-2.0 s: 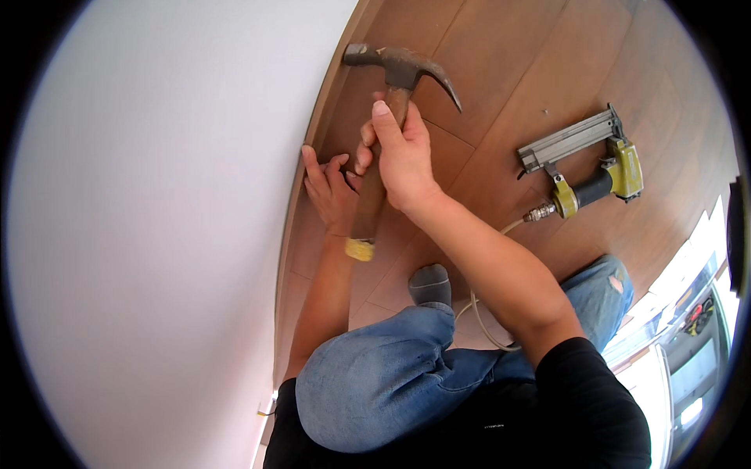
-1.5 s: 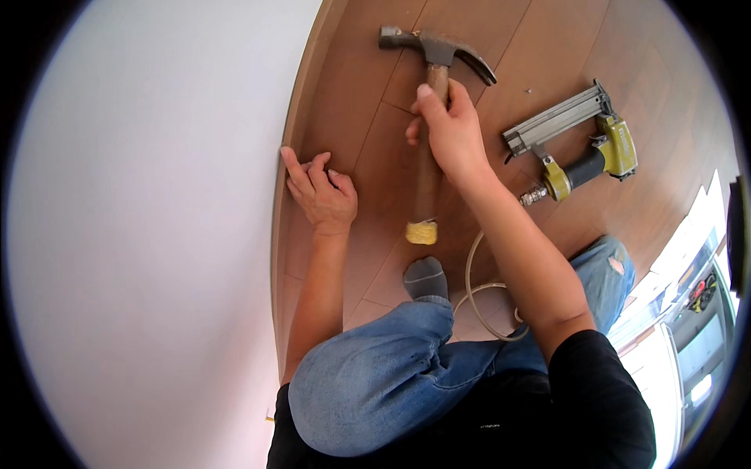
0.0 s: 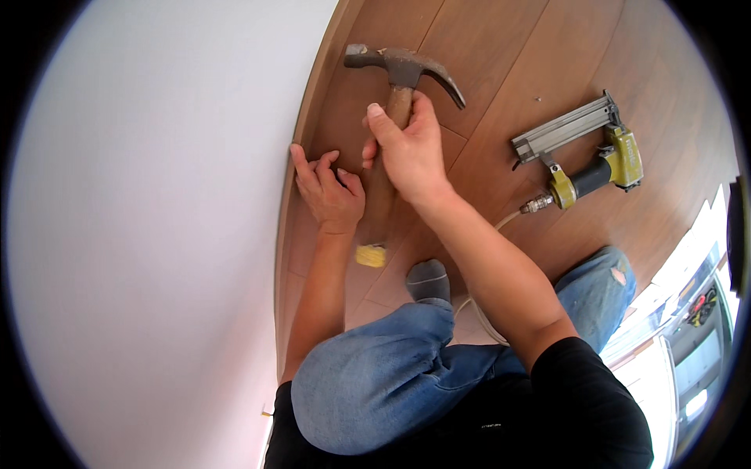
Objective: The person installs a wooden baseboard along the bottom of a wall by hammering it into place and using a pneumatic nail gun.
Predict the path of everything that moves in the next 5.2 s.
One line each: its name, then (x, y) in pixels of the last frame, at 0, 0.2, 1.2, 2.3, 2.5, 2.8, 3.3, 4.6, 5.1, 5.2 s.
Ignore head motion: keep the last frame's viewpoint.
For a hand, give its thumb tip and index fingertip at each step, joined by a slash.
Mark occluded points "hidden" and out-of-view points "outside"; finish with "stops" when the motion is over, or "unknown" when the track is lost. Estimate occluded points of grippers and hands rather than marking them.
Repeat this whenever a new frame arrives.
claw hammer with wooden handle: (392, 138) (374, 131) (376, 135) (373, 136) (373, 135) (384, 137) (462, 123) (459, 106) stops
left hand: (339, 170)/(332, 153) (339, 171)/(331, 154) (341, 171)/(331, 156) (342, 174)/(333, 157) (341, 171)/(332, 156) (341, 169)/(332, 154) (341, 171)/(334, 153) (342, 162)/(335, 146) (301, 270)/(283, 259) (305, 267)/(290, 254)
right hand: (375, 106)/(389, 102) (359, 100)/(376, 98) (357, 106)/(373, 98) (357, 106)/(373, 100) (358, 105)/(374, 98) (368, 108)/(383, 101) (446, 98)/(471, 85) (527, 232)/(526, 210) (593, 183)/(593, 172) (592, 166)/(585, 159)

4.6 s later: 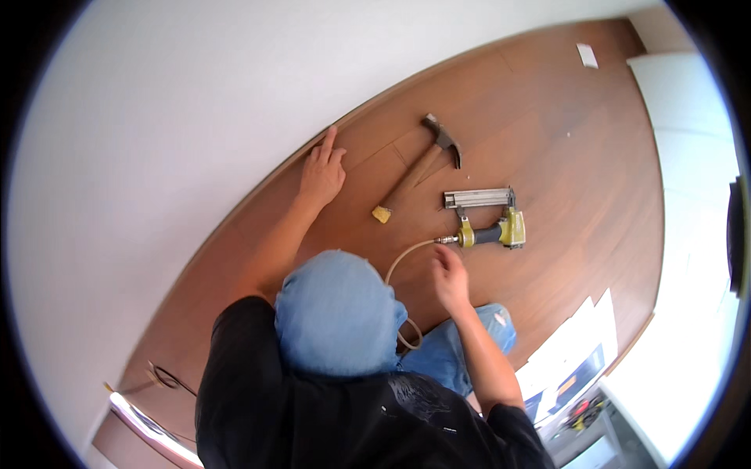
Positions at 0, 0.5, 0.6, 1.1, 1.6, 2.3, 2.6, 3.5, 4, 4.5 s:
claw hammer with wooden handle: (420, 165) (420, 165) (420, 165) (420, 165) (434, 156) (417, 139) (392, 155) (444, 333) (459, 393) (447, 460)
yellow pneumatic nail gun: (486, 220) (486, 220) (486, 220) (491, 221) (502, 239) (477, 244) (469, 391) (202, 317) (274, 413) (308, 461)
left hand: (337, 165)/(340, 152) (249, 230)/(241, 213) (252, 231)/(247, 214) (338, 197)/(333, 179) (427, 174)/(429, 150) (415, 153)/(412, 150) (386, 172)/(385, 166) (426, 267)/(431, 261) (448, 387)/(456, 385) (440, 455)/(444, 453)
right hand: (436, 260)/(439, 247) (487, 258)/(489, 255) (490, 246)/(486, 245) (488, 222)/(491, 225) (501, 255)/(500, 255) (468, 254)/(474, 261) (464, 359)/(467, 371) (198, 287)/(197, 285) (278, 390)/(275, 386) (310, 444)/(306, 439)

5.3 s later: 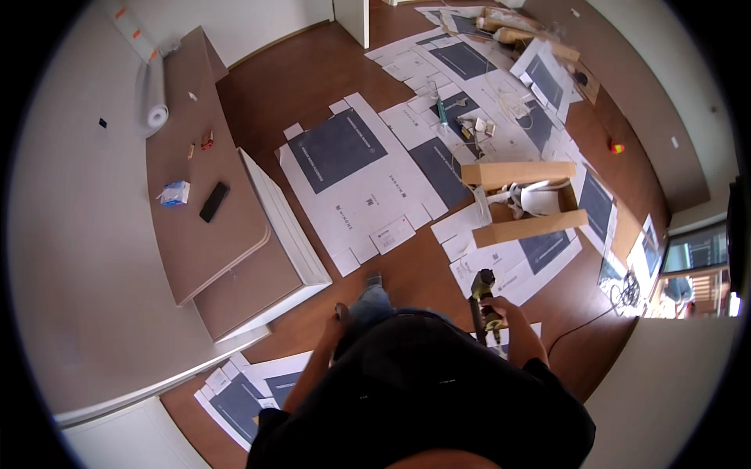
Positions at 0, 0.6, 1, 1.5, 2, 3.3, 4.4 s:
claw hammer with wooden handle: (343, 317) (331, 169) (333, 106) (333, 55) (366, 7) outside outside
yellow pneumatic nail gun: (485, 305) (468, 210) (461, 101) (434, 78) (443, 35) outside outside
left hand: (348, 303)/(348, 317) (342, 169)/(335, 170) (334, 101)/(331, 114) (333, 59)/(332, 58) (374, 9)/(372, 12) outside outside
right hand: (481, 302)/(482, 307) (462, 215)/(465, 221) (451, 97)/(452, 102) (430, 74)/(432, 81) (439, 29)/(440, 36) outside outside

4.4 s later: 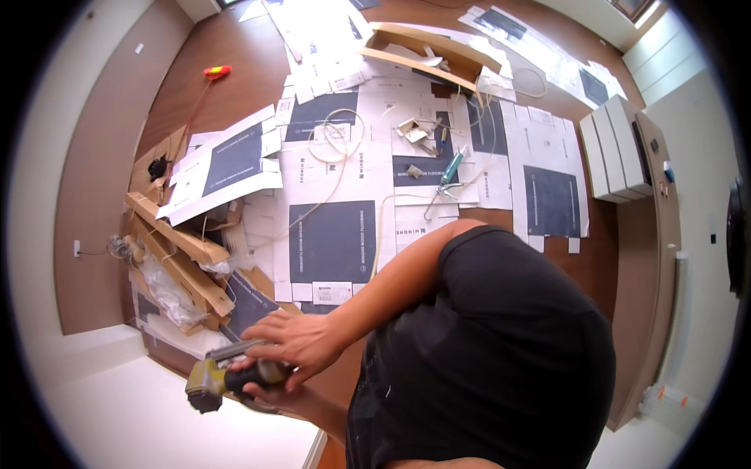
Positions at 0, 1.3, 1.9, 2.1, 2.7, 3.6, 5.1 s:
claw hammer with wooden handle: (268, 405) (238, 274) (257, 267) (242, 238) (202, 126) (171, 63) (182, 10)
yellow pneumatic nail gun: (232, 373) (212, 260) (235, 279) (226, 251) (182, 135) (170, 62) outside
beige air hose: (381, 223) hidden hidden (297, 9) outside (249, 12) (249, 12)
left hand: (240, 391)/(232, 362) (224, 255)/(221, 257) (227, 268)/(236, 269) (218, 238)/(230, 242) (183, 132)/(186, 131) (173, 59)/(171, 63) (184, 7)/(182, 10)

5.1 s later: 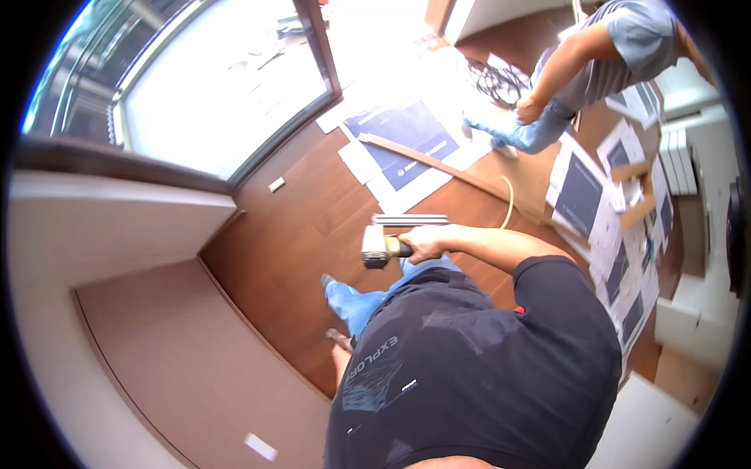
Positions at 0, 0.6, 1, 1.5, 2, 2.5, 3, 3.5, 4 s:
claw hammer with wooden handle: (339, 341) (286, 317) (265, 295) (296, 193) (359, 162) (365, 164) (365, 164) hidden hidden
yellow pneumatic nail gun: (397, 240) (389, 274) (410, 280) (388, 245) (405, 179) (406, 182) (402, 179) hidden hidden
left hand: (341, 332)/(350, 342) (290, 307)/(293, 315) (284, 290)/(290, 282) (313, 203)/(312, 202) (372, 168)/(374, 168) (378, 158)/(382, 149) unknown
right hand: (413, 260)/(408, 247) (388, 295)/(394, 283) (404, 290)/(407, 287) (382, 255)/(389, 252) (400, 191)/(408, 187) (400, 195)/(406, 187) (396, 192)/(396, 183) (357, 161)/(361, 155) (234, 125)/(218, 118)

